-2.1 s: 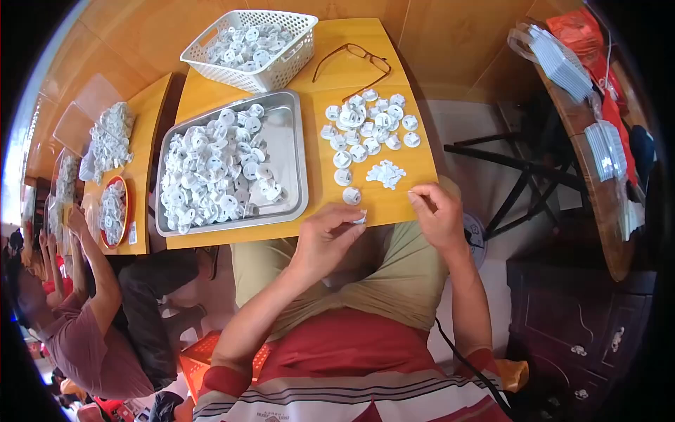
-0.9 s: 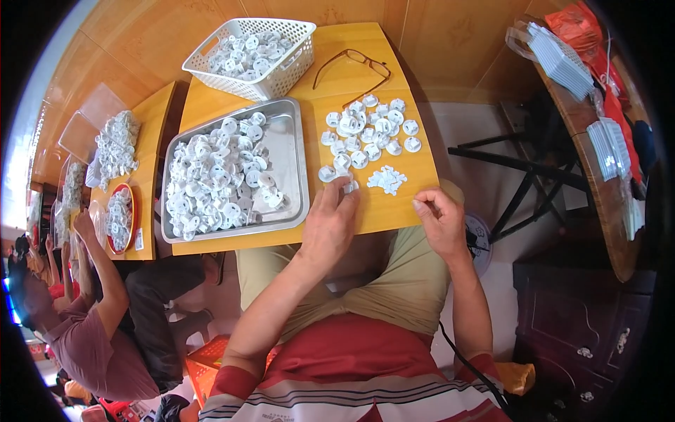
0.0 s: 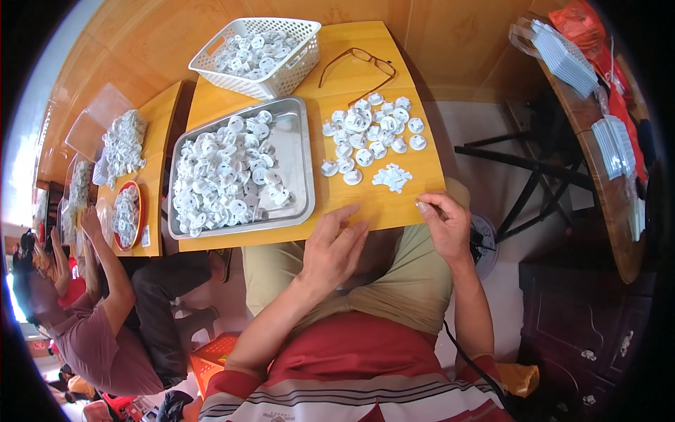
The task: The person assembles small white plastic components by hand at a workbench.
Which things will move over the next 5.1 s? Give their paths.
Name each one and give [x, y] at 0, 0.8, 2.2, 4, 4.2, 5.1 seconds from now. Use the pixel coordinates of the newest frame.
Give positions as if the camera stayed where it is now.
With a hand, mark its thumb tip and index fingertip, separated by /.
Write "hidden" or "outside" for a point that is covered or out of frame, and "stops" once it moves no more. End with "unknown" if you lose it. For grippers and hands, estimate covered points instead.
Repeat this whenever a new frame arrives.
white round plastic cap: [278, 194] [278, 190] [356, 227] [364, 237] [366, 240] [357, 230]
tiny white plastic insert: [419, 204] [417, 210] [364, 224] hidden hidden hidden
left hand: [361, 233]/[362, 225] [285, 205]/[281, 196] [355, 245]/[352, 236] [365, 251]/[358, 229] [367, 254]/[359, 231] [357, 244]/[352, 222]
right hand: [420, 204]/[421, 200] [419, 211]/[422, 212] [366, 225]/[367, 220] [370, 242]/[371, 236] [375, 241]/[372, 235] [403, 209]/[405, 202]

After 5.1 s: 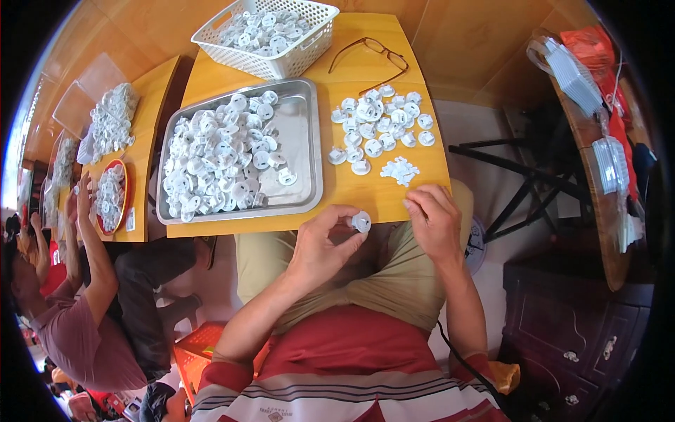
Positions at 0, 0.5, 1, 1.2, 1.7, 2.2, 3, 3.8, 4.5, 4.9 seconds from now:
white round plastic cap: [361, 222] [362, 221] [363, 221] [365, 217] [373, 199] [367, 108] hidden hidden hidden hidden
white round plastic cap: [287, 176] [287, 176] [287, 176] [287, 176] [287, 176] [287, 176] [287, 176] [291, 178] [321, 196] [359, 221]
tiny white plastic insert: hidden [402, 185] [403, 193] [405, 203] hidden hidden hidden hidden [399, 217] [378, 225]
left hand: [360, 235]/[357, 212] [361, 234]/[357, 213] [362, 234]/[358, 212] [366, 231]/[360, 211] [371, 215]/[379, 204] [360, 134]/[368, 119] [275, 155]/[278, 140] [285, 188]/[288, 172] [303, 200]/[313, 177] [340, 222]/[351, 204]
right hand: [408, 203]/[410, 196] [409, 204]/[411, 190] [405, 215]/[410, 196] [407, 223]/[412, 206] [414, 219]/[418, 218] [422, 215]/[424, 211] [424, 215]/[427, 211] [420, 217]/[422, 211] [398, 217]/[402, 212] [379, 223]/[387, 218]

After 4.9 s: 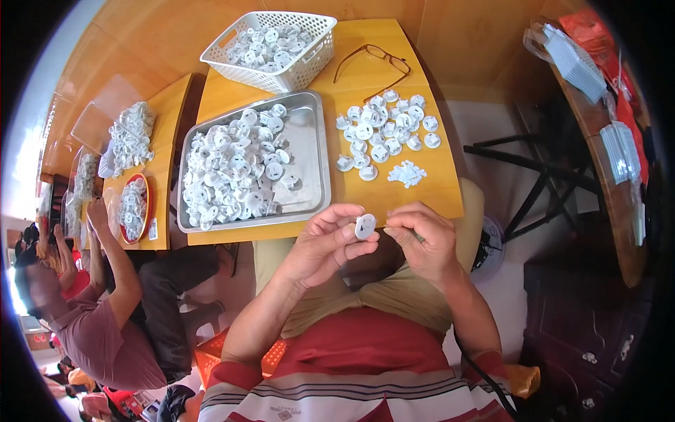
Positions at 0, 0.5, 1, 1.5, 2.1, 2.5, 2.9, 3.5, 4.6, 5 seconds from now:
white round plastic cap: [365, 226] [373, 232] [376, 234] [378, 233] [379, 237] [381, 236] [380, 238] [381, 240] [381, 242] [377, 238]
left hand: [348, 227]/[358, 210] [358, 233]/[370, 217] [360, 234]/[370, 219] [362, 234]/[371, 219] [366, 240]/[376, 224] [369, 239]/[377, 224] [366, 240]/[377, 226] [367, 242]/[377, 228] [370, 245]/[377, 231] [365, 242]/[371, 227]
right hand: [385, 228]/[393, 222] [384, 235]/[385, 226] [387, 235]/[388, 227] [389, 237]/[392, 229] [389, 236]/[390, 228] [388, 238]/[391, 231] [387, 244]/[389, 233] [386, 245]/[392, 240] [386, 244]/[390, 240] [409, 203]/[411, 191]

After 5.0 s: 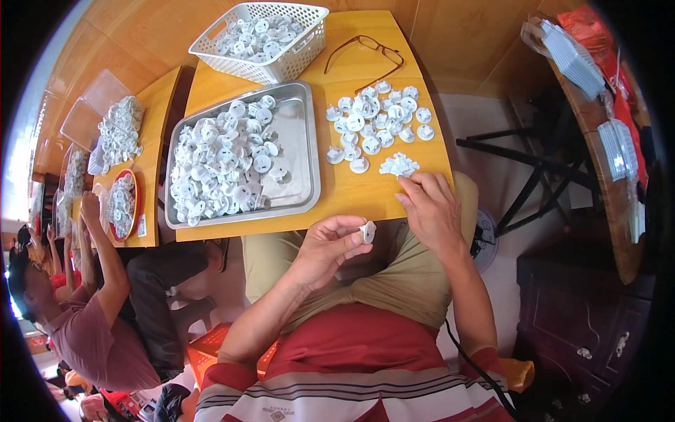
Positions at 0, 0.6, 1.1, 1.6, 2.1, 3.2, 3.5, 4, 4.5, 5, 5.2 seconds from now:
white round plastic cap: [368, 232] [366, 234] [366, 235] [368, 209] [349, 103] [327, 108] stops
tiny white plastic insert: [400, 177] [401, 184] [404, 207] hidden hidden [408, 206] [404, 211] [397, 217] [398, 222] stops
left hand: [356, 236]/[362, 221] [356, 239]/[361, 224] [356, 240]/[360, 226] [362, 218]/[365, 200] [347, 122]/[350, 109] [400, 216]/[401, 205] [399, 219]/[400, 211] [392, 225]/[392, 222] [316, 193]/[311, 180] [286, 181]/[287, 169] [293, 184]/[290, 172]
right hand: [402, 196]/[403, 183] [404, 207]/[405, 191] [406, 221]/[406, 212] [414, 212]/[415, 210] [422, 207]/[426, 206] [409, 201]/[408, 203] [406, 209]/[402, 209] [400, 219]/[397, 218] [403, 219]/[400, 221] stops

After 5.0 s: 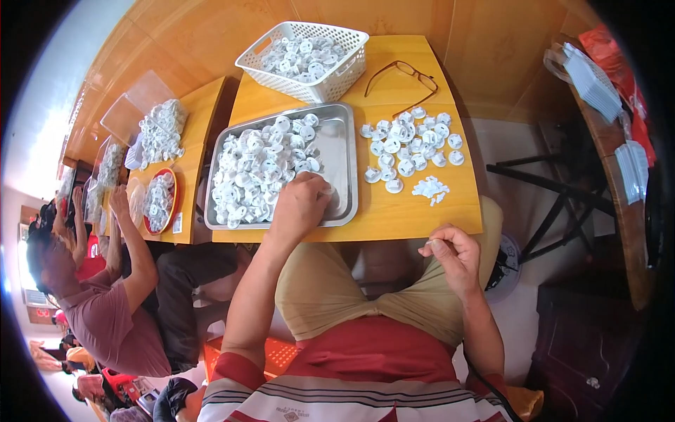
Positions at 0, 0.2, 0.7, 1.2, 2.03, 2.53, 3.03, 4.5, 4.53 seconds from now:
white round plastic cap: [326, 190] [330, 190] [353, 204] [382, 227] [397, 242] [396, 247] [399, 250] stops
tiny white plastic insert: [428, 243] [429, 241] [423, 231] [411, 235] [405, 241] hidden hidden hidden hidden
left hand: [325, 195]/[326, 185] [332, 199]/[329, 187] [351, 215]/[350, 202] [377, 235]/[377, 217] [391, 253]/[399, 231] [392, 256]/[399, 236] [396, 260]/[402, 240] stops
right hand: [433, 240]/[430, 241] [435, 237]/[431, 239] [428, 228]/[425, 231] [414, 233]/[412, 232] [403, 241]/[410, 239] [403, 247]/[406, 244] [405, 249]/[408, 247] [409, 246]/[407, 246] [411, 242]/[412, 242]

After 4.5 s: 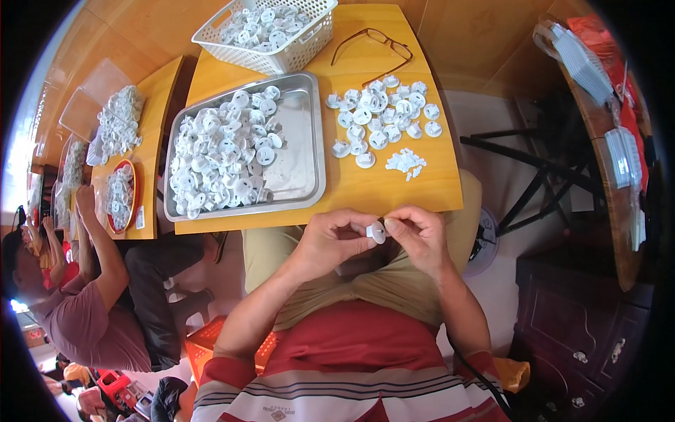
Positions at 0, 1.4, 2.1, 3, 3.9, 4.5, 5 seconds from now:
white round plastic cap: [377, 232] [369, 225] [358, 133] hidden hidden hidden hidden
white round plastic cap: [265, 155] [265, 155] [265, 155] [265, 155] [265, 155] [275, 143] [292, 146]
tiny white plastic insert: hidden hidden hidden [424, 191] [406, 212] stops
left hand: [371, 240]/[377, 222] [366, 233]/[368, 214] [361, 149]/[359, 127] [377, 125]/[384, 110] [400, 215]/[396, 214] [269, 143]/[274, 134] [292, 152]/[288, 148]
right hand: [387, 221]/[387, 220] [411, 212]/[413, 208] [423, 193]/[421, 184] [426, 193]/[429, 190] [406, 215]/[408, 212] [409, 217]/[409, 219] [409, 216]/[410, 217]

